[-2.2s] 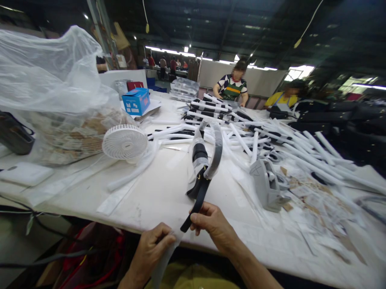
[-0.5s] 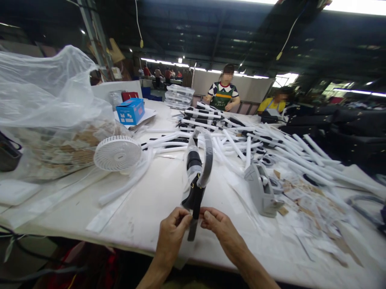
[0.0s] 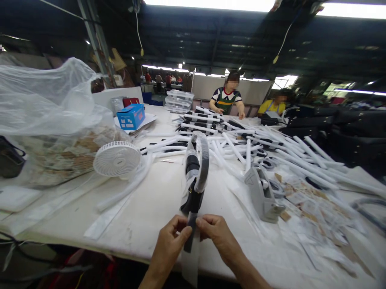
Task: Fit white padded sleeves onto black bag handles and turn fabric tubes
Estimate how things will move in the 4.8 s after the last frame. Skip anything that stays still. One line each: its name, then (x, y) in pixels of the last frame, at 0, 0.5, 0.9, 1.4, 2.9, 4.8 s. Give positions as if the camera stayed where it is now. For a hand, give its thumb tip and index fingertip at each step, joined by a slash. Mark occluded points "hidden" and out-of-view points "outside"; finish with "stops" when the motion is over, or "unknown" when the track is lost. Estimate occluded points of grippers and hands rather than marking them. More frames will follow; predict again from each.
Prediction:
translucent white strap sleeve: (191, 250) (189, 225) (189, 227) (192, 214) (190, 230) (190, 212)
left hand: (191, 225)/(189, 227) (191, 194)/(191, 201) (191, 206)/(188, 210) (189, 216)/(193, 208) (179, 251)/(181, 252) unknown
right hand: (196, 218)/(196, 232) (200, 206)/(196, 211) (195, 200)/(195, 206) unknown

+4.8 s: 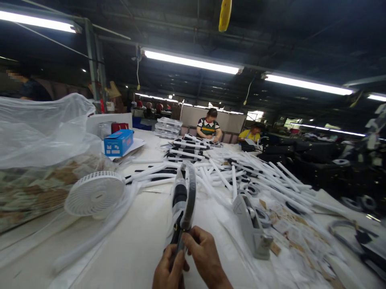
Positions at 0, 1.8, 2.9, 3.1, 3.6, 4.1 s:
translucent white strap sleeve: (180, 257) (183, 257) (183, 246) (179, 247) (175, 281) outside
right hand: (184, 233)/(186, 245) (261, 219)/(264, 229) (189, 244)/(197, 252) (183, 236)/(192, 243) (188, 247)/(188, 246) (180, 245)/(187, 243)

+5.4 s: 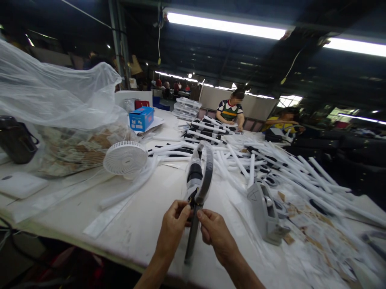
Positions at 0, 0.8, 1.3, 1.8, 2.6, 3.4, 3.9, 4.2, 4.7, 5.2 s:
black handbag wrapped in white padding: (194, 183) (194, 181) (194, 180) (195, 180) (195, 181) (194, 181) (194, 186) (193, 188) (201, 184) (206, 188)
translucent white strap sleeve: (192, 237) (192, 237) (196, 233) (195, 231) (193, 239) (193, 241) (191, 238) (191, 226) (225, 218) (239, 217)
left hand: (191, 206)/(190, 210) (190, 204)/(187, 212) (192, 205)/(190, 212) (195, 215)/(203, 212) (199, 224)/(198, 231) (200, 203)/(201, 215) (198, 211)/(199, 223) (186, 218)/(188, 224) (191, 230)/(196, 232) (167, 179)/(166, 174)
right hand: (198, 208)/(194, 217) (195, 209)/(194, 217) (195, 207)/(194, 215) (198, 211)/(194, 215) (196, 206)/(197, 219) (196, 192)/(194, 193) (202, 195)/(202, 189) (199, 208)/(214, 186) (215, 201)/(217, 181) (227, 202)/(236, 182)

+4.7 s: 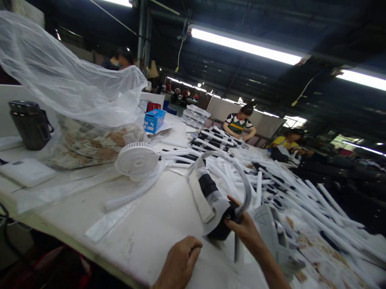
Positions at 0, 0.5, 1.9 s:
black handbag wrapped in white padding: (211, 197) (215, 203) (205, 241)
translucent white strap sleeve: (237, 241) (252, 241) (264, 273)
left hand: (199, 249)/(204, 251) (178, 187)/(177, 181) (178, 208)/(167, 217)
right hand: (227, 219)/(229, 197) (239, 223)/(247, 201) (246, 257)/(236, 252)

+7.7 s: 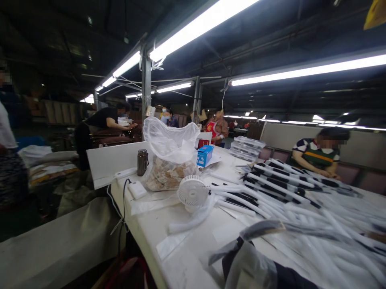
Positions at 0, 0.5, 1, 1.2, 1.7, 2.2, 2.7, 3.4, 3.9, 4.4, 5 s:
black handbag wrapped in white padding: (268, 275) (268, 275) (268, 275) (268, 275) (268, 275) outside outside (280, 286) (285, 288) stops
translucent white strap sleeve: (222, 252) (222, 252) (222, 252) (222, 252) (222, 252) (231, 242) (225, 245) (222, 245) (227, 246) hidden hidden
brown hang tag in clear packet with string: hidden hidden outside outside outside outside (262, 280) (256, 275) (260, 254) (247, 266) (245, 269)

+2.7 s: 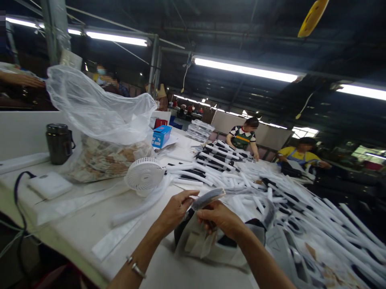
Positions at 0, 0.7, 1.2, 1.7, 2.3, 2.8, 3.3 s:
brown hang tag in clear packet with string: (207, 239) (202, 237) (207, 220) (197, 234) (194, 237) (192, 223) (182, 212)
left hand: (193, 199)/(200, 192) (189, 196)/(188, 202) (184, 200)/(181, 207) (190, 209)/(186, 218) (187, 206)/(186, 213) (191, 213)/(188, 210) (179, 216)/(176, 222)
right hand: (198, 214)/(199, 217) (203, 213)/(199, 207) (201, 216)/(200, 217) (194, 251)/(194, 215) (194, 208)/(197, 216) (195, 210)/(194, 216) (211, 214)/(211, 208)

